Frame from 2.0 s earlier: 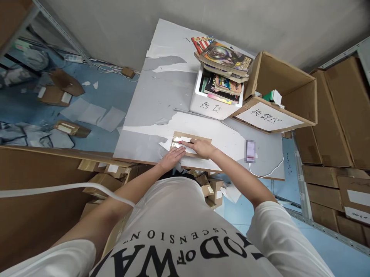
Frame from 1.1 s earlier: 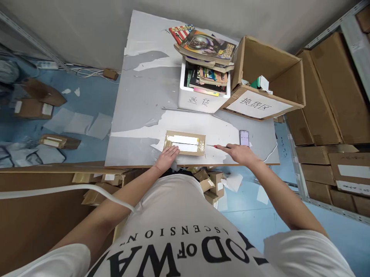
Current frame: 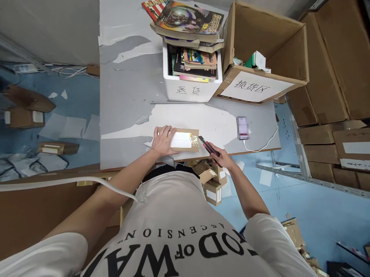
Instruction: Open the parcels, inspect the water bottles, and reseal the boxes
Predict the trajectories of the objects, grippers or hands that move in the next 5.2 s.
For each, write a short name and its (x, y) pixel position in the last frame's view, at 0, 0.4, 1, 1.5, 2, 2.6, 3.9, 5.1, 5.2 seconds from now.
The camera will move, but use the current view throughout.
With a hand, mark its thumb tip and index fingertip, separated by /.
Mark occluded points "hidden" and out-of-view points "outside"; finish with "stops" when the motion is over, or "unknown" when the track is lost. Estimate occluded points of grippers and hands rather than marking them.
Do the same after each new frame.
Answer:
small brown cardboard parcel: (179, 140) (178, 140) (180, 137) (182, 134) (178, 134) stops
red and black utility knife: (209, 148) (209, 157) (201, 152) (202, 119) (191, 114) (195, 156) (206, 139) (220, 150) (218, 142)
right hand: (210, 155)/(209, 143) (212, 164)/(208, 152) (200, 154)/(202, 153) (201, 120)/(203, 118) (191, 116)/(193, 113) (195, 155)/(196, 151) (205, 141)/(207, 130) (217, 152)/(217, 141) (218, 149)/(221, 138)

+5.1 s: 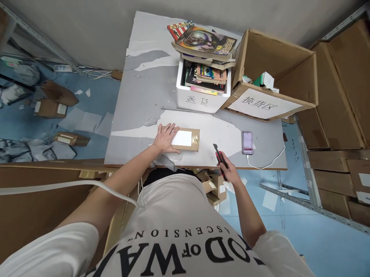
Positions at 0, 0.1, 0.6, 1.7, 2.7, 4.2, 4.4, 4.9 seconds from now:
small brown cardboard parcel: (181, 138) (181, 138) (178, 138) (176, 136) (177, 137) (177, 140) (177, 139) (172, 140)
red and black utility knife: (221, 161) (221, 153) (209, 144) (188, 154) stops
crumpled white packing paper: hidden hidden hidden (176, 137) (176, 139) (177, 140) (177, 140) (160, 122)
left hand: (180, 152)/(179, 127) (181, 151)/(180, 128) (176, 151)/(180, 145) (162, 149)/(162, 131) (171, 147)/(171, 140) (173, 141)/(175, 138) (176, 141)/(177, 140) (159, 122)/(156, 121)
right hand: (218, 163)/(220, 152) (220, 159)/(224, 149) (206, 143)/(210, 134) (187, 149)/(185, 143) (185, 147)/(184, 141) (181, 142)/(179, 139) (183, 139)/(178, 138) (170, 118)/(172, 110)

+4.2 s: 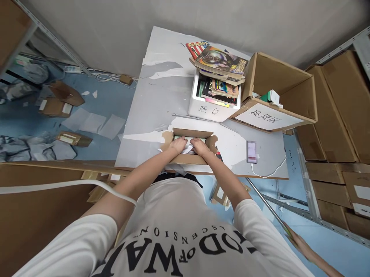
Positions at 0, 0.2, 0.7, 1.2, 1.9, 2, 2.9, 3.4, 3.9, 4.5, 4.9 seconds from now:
small brown cardboard parcel: (190, 146) (190, 145) (191, 147) (190, 143) (191, 145) (192, 145) (191, 144) (192, 119) stops
crumpled white packing paper: (188, 146) (189, 146) (182, 130) (149, 142) (150, 138) stops
green and white product box: hidden hidden (196, 145) (196, 145) (184, 143) (184, 143) (190, 140) (212, 146) (195, 149) (195, 152) (192, 154)
left hand: (184, 148)/(186, 144) (188, 148)/(188, 146) (179, 130)/(175, 128) (152, 144)/(144, 141) (183, 159)/(185, 153) (182, 157)/(184, 156) (181, 152)/(184, 148) (186, 133)/(188, 125) (189, 159)/(188, 137) (190, 156)/(192, 138) (188, 157)/(192, 140)
right hand: (193, 149)/(190, 145) (195, 146)/(190, 145) (191, 127)/(193, 120) (200, 146)/(198, 143) (199, 144)/(197, 141) (199, 145)/(197, 141) (188, 142)/(187, 132) (209, 155)/(206, 142) (192, 157)/(188, 149) (196, 156)/(190, 153) (197, 154)/(192, 151)

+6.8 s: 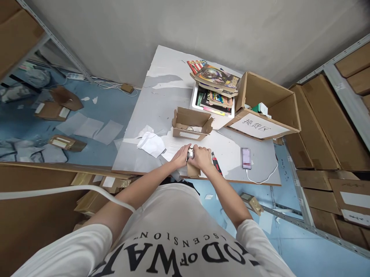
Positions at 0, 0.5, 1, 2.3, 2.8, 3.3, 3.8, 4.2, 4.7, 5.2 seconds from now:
green and white product box: (192, 160) (194, 162) (199, 176) (199, 176) (199, 176) (199, 176) (199, 176) (199, 176) (199, 176) (191, 167)
cream white water bottle: (191, 153) (198, 150) (201, 147) (199, 156) (198, 152) (201, 149) (201, 149) (205, 153) (203, 157) (214, 154)
right hand: (192, 158)/(194, 150) (206, 151)/(207, 143) (227, 130)/(219, 129) (213, 142)/(212, 133) (210, 140)/(210, 131) (213, 138)/(213, 127) (216, 137)/(212, 128) (215, 138)/(213, 130) (215, 146)/(215, 139) (231, 156)/(239, 148)

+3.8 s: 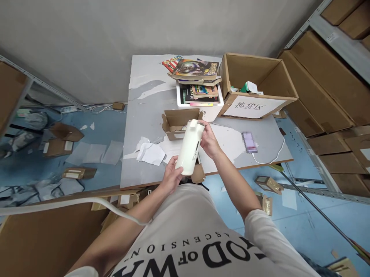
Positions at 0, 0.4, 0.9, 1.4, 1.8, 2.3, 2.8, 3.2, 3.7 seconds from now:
green and white product box: (198, 172) (198, 172) (198, 172) (191, 167) (194, 166) (192, 163) (190, 159) stops
cream white water bottle: (190, 148) (196, 150) (195, 155) (209, 148) (199, 156) (189, 159) hidden hidden hidden
left hand: (184, 167)/(182, 158) (185, 169)/(189, 161) (188, 174)/(186, 163) (193, 175)/(185, 150) (193, 166)/(191, 151) (193, 164)/(189, 152) (193, 165)/(188, 150) (191, 164)/(190, 149) (194, 168)/(189, 151)
right hand: (201, 132)/(198, 123) (202, 132)/(199, 125) (204, 140)/(204, 133) (225, 146)/(232, 135) (211, 160)/(219, 149) (190, 163)/(188, 152) (189, 169)/(185, 153) (199, 169)/(193, 157) (193, 162)/(187, 153)

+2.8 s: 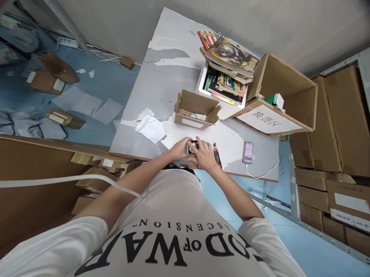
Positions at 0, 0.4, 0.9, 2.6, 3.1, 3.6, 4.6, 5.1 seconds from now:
small brown cardboard parcel: (197, 111) (197, 111) (197, 111) (197, 111) (197, 111) (195, 135) (192, 145) (193, 149)
left hand: (192, 156)/(193, 141) (191, 155)/(195, 140) (192, 160)/(193, 141) (159, 167)/(158, 159) (173, 127)/(168, 118) (177, 140)/(176, 131) (164, 165)/(177, 150) (176, 149)/(175, 135)
right hand: (188, 159)/(189, 143) (197, 163)/(196, 149) (194, 154)/(191, 143) unknown

